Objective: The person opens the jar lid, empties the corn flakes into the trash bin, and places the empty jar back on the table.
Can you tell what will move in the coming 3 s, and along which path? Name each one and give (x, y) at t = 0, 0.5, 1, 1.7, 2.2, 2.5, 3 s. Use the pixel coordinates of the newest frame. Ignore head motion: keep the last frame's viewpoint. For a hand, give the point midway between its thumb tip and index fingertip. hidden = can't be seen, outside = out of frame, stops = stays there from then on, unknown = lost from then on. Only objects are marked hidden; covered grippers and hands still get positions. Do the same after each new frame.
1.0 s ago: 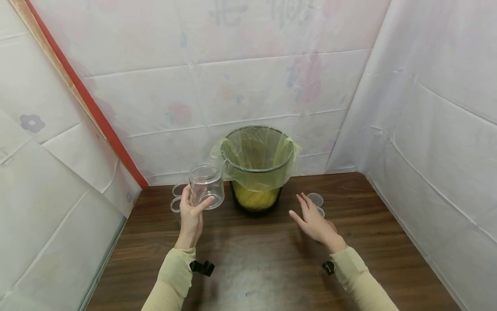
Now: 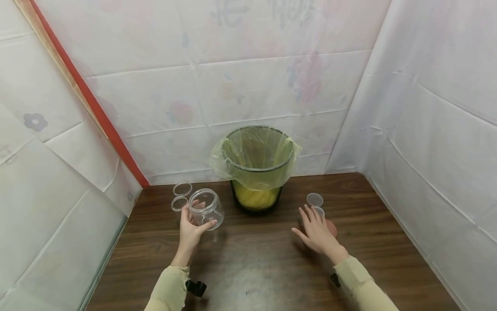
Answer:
large clear plastic jar: (206, 209) (201, 217) (195, 224) (184, 229) (179, 229) stops
left hand: (198, 213) (194, 221) (189, 228) (177, 232) (171, 234) stops
right hand: (290, 219) (295, 221) (299, 222) (304, 223) stops

